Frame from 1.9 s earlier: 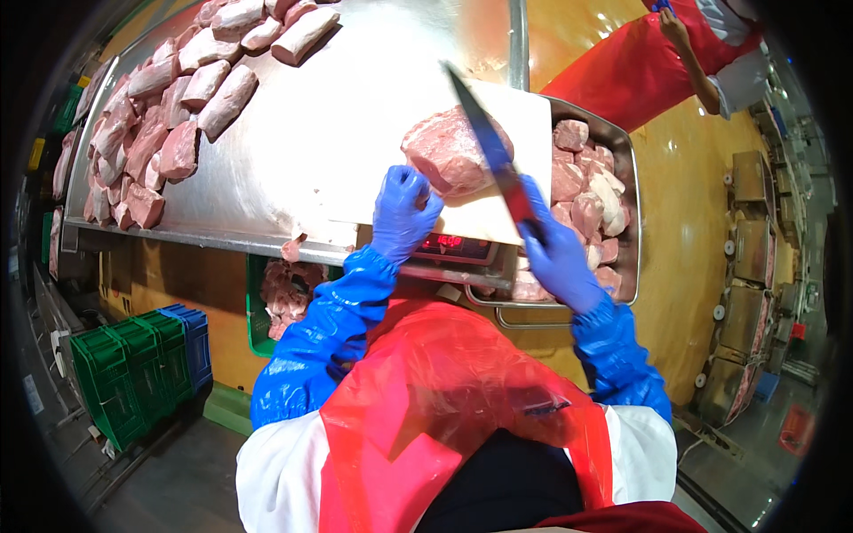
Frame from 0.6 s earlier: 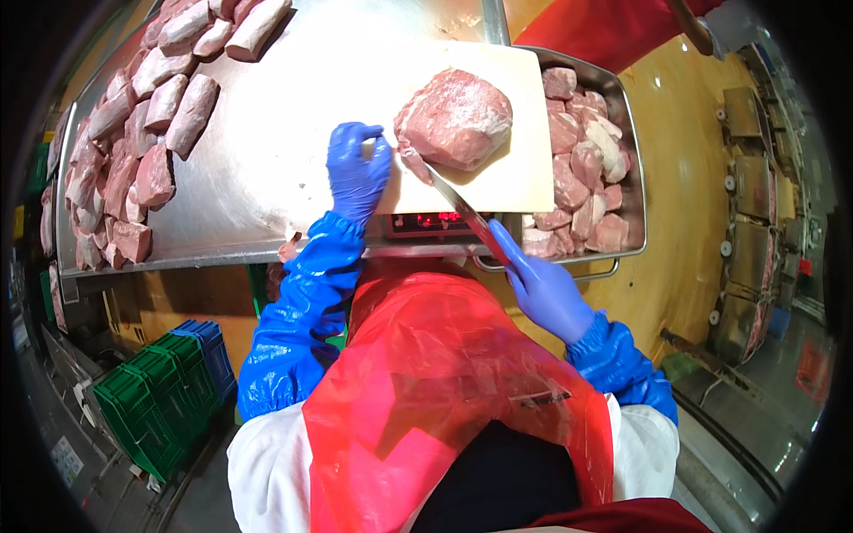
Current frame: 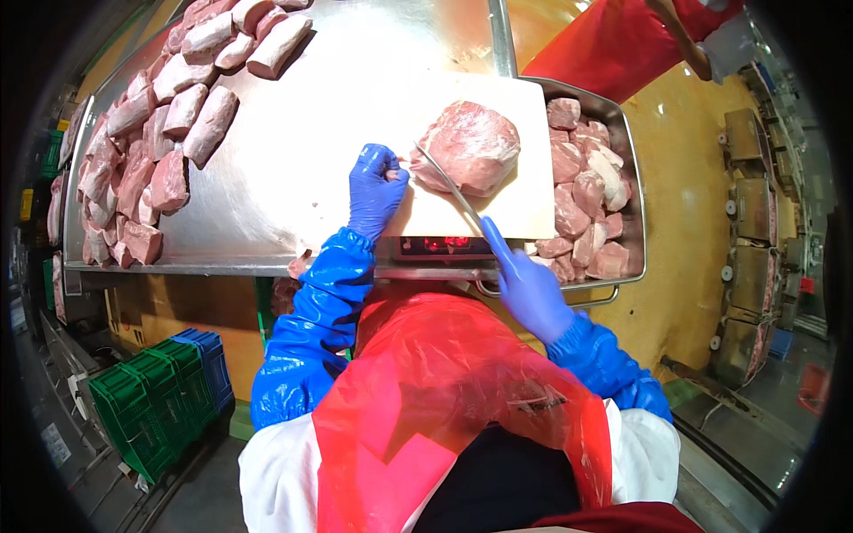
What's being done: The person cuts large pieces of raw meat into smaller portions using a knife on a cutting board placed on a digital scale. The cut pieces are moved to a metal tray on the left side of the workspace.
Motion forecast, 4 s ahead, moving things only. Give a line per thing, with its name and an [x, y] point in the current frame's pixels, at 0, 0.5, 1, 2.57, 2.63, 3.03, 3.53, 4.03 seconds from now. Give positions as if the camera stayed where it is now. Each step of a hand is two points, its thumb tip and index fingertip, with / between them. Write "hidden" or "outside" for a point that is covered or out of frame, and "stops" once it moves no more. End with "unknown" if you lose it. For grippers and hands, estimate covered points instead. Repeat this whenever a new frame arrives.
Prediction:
large chef's knife: [456, 195] [513, 87] [453, 106] [549, 101] [541, 99] [499, 122] [493, 236] [410, 142]
rounded chunk of raw meat: [467, 148] [480, 140] [488, 128] [489, 136] [491, 137] [453, 149] stops
left hand: [394, 168]/[390, 166] [453, 157]/[432, 141] [425, 146]/[417, 146] [278, 283]/[258, 278] [296, 236]/[272, 225] [375, 156]/[382, 145] [415, 181]/[413, 172] [412, 187]/[403, 185]
right hand: [503, 269]/[488, 217] [522, 154]/[537, 108] [448, 125]/[461, 81] [550, 105]/[546, 90] [541, 97]/[537, 86] [498, 179]/[505, 156] [531, 286]/[519, 241] [458, 210]/[443, 159]

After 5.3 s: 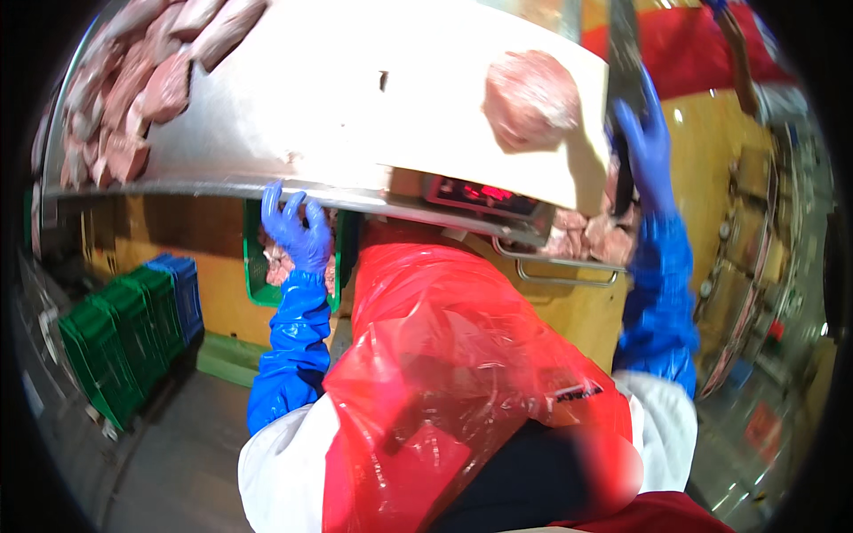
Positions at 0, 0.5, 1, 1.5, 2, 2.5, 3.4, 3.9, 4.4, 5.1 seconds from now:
large chef's knife: [624, 73] [669, 134] [515, 92] [569, 112] [588, 128] [548, 103] [574, 63] [597, 112] [592, 133] [602, 140]
rounded chunk of raw meat: [532, 100] [607, 132] hidden hidden hidden hidden hidden hidden hidden hidden
thick pink block of raw meat: hidden hidden [391, 38] [391, 38] [322, 30] [265, 31] [522, 110] stops
long narrow piece of pork loin: [229, 29] [229, 29] [251, 6] [237, 44] [211, 81] stops
pale piece of pork loin: hidden hidden outside outside outside outside outside outside outside [229, 39]
left hand: [311, 202]/[301, 190] [545, 170]/[547, 150] [260, 20]/outside [312, 28]/[301, 1] [419, 61]/[422, 26] [263, 28]/[268, 17] [372, 41]/[378, 25] outside outside outside
right hand: [619, 104]/[633, 71] [635, 180]/[666, 157] [509, 155]/[538, 112] [542, 168]/[582, 139] [542, 189]/[588, 168] [520, 170]/[555, 139] [553, 111]/[583, 81] [570, 157]/[597, 135] [562, 166]/[598, 152] [565, 184]/[603, 167]

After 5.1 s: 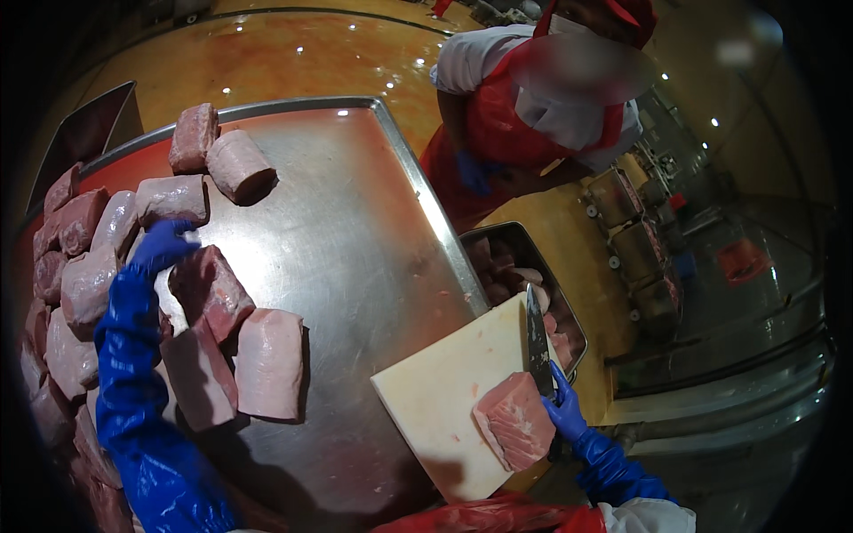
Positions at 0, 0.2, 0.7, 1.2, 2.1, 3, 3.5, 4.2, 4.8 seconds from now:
large chef's knife: [537, 346] [535, 337] [548, 340] [539, 346] [527, 344] [530, 385] [533, 343] [508, 414] [531, 418]
reddish piece of pork loin: [213, 290] [234, 432] stops
short pale piece of pork loin: [172, 200] [169, 200] [192, 240] [239, 363] stops
cylindrical piece of pork loin: [240, 167] [240, 167] [240, 167] [257, 173] [318, 324] [350, 387] stops
left hand: [194, 245]/[191, 237] [157, 175]/[142, 154] [181, 240]/[185, 219] [261, 154]/[236, 132] [321, 356]/[305, 315] [470, 443]/[445, 434] [465, 448]/[461, 435] [482, 489]/[484, 485] [473, 446]/[468, 444]
right hand: [539, 402]/[551, 366] [538, 394]/[549, 360] [545, 398]/[557, 363] [536, 400]/[552, 367] [525, 388]/[534, 351] [544, 409]/[536, 379] [535, 389]/[531, 353] [540, 433]/[528, 406] [545, 441]/[539, 408]

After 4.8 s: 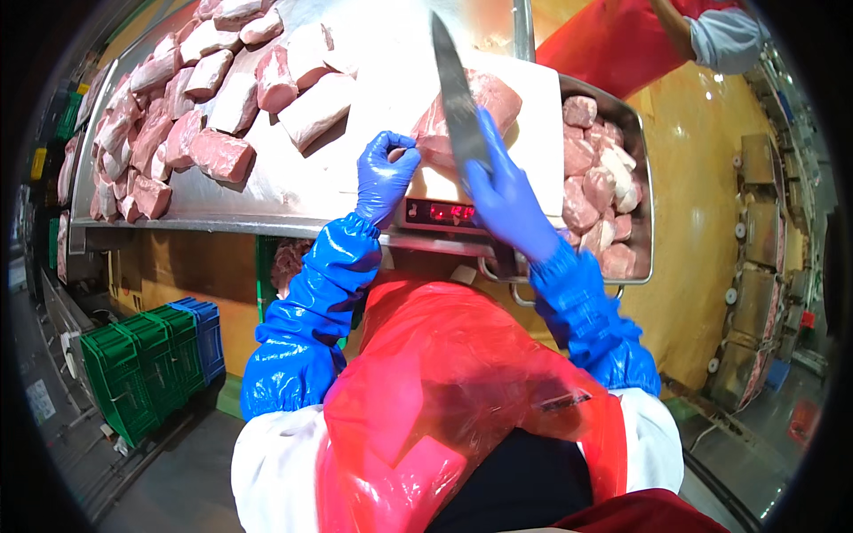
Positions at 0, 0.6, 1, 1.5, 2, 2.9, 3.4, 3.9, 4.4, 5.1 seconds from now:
large chef's knife: [460, 107] [455, 188] [478, 89] [466, 110] [511, 204] [420, 76] [433, 84] [450, 187] [571, 155] [490, 70]
thin meat trimming: hidden [408, 159] [291, 247] hidden hidden hidden hidden hidden hidden hidden
thin meat trimming: hidden hidden hidden hidden hidden [415, 143] [405, 129] [388, 104] hidden hidden
left hand: [415, 151]/[411, 145] [386, 154]/[383, 158] [299, 270]/[296, 265] [393, 147]/[389, 135] [415, 153]/[404, 139] [399, 146]/[388, 142] [407, 142]/[407, 118] [376, 106]/[366, 106] [383, 191]/[383, 171] [433, 140]/[421, 113]
right hand: [474, 167]/[483, 116] [492, 270]/[478, 208] [500, 140]/[503, 86] [489, 162]/[493, 114] [564, 260]/[550, 215] [435, 171]/[437, 114] [437, 198]/[445, 127] [492, 287]/[476, 219] [549, 202]/[575, 169] [491, 118]/[503, 79]

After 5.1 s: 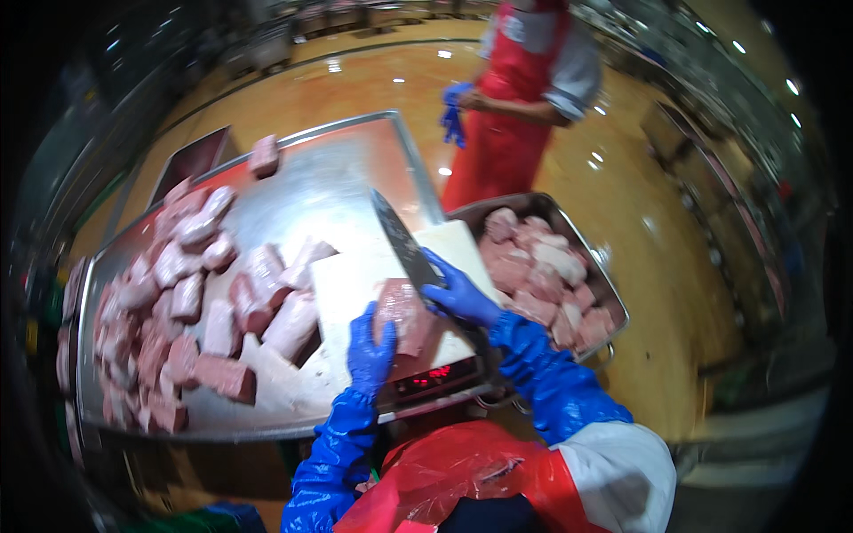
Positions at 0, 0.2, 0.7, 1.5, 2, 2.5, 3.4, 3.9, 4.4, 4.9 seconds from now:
large chef's knife: [407, 251] [403, 256] [420, 300] [461, 362] [408, 351] [381, 331] [414, 274] [430, 345] [439, 308] [408, 302]
thick pink block of raw meat: [405, 316] [394, 320] [397, 306] [397, 306] [397, 306] [397, 306] [393, 308] [402, 302] [380, 305] [391, 304]
thin meat trimming: hidden hidden hidden [393, 337] [367, 331] [370, 334] hidden hidden hidden hidden
left hand: [389, 326]/[372, 307] [382, 357]/[361, 334] [359, 354]/[353, 343] [362, 347]/[355, 342] [357, 341]/[353, 340] [364, 337]/[359, 337] [355, 309]/[348, 295] [392, 344]/[385, 339] [355, 329]/[350, 333] [370, 341]/[364, 336]
right hand: [424, 291]/[419, 252] [426, 302]/[423, 260] [455, 348]/[449, 310] [516, 379]/[493, 349] [460, 387]/[435, 349] [436, 385]/[405, 342] [436, 323]/[432, 289] [480, 371]/[454, 344] [474, 357]/[466, 316] [434, 361]/[432, 314]

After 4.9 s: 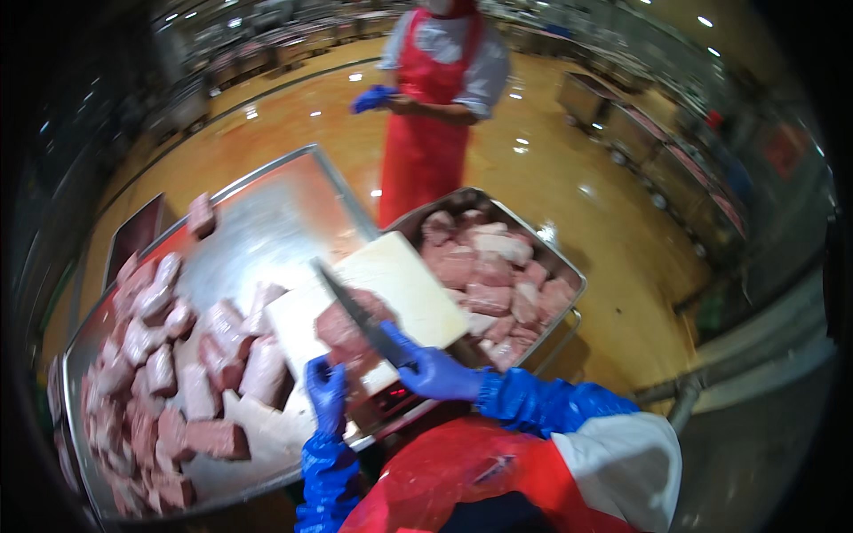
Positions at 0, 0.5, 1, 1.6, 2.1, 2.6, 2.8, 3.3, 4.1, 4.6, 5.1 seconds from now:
large chef's knife: [363, 320] [362, 325] [326, 336] [320, 336] [313, 305] [340, 339] [383, 373] [312, 313] [413, 291] [369, 299] [360, 306]
strip of meat trimming: hidden hidden hidden [344, 363] [332, 358] [336, 357] [320, 342] [330, 363] hidden hidden hidden
left hand: [340, 366]/[333, 363] [347, 365]/[340, 366] [343, 366]/[335, 365] [340, 374]/[331, 374] [342, 370]/[320, 341] [320, 361]/[320, 356] [298, 343]/[299, 335] [335, 366]/[325, 357] [313, 447]/[295, 434] [322, 367]/[313, 357] [321, 359]/[315, 353]
right hand: [403, 369]/[388, 326] [405, 372]/[395, 331] [394, 372]/[360, 340] [385, 374]/[353, 345] [355, 362]/[341, 312] [401, 391]/[367, 351] [464, 416]/[418, 385] [342, 360]/[325, 318] [430, 325]/[425, 286] [416, 342]/[402, 312] [396, 335]/[380, 297]

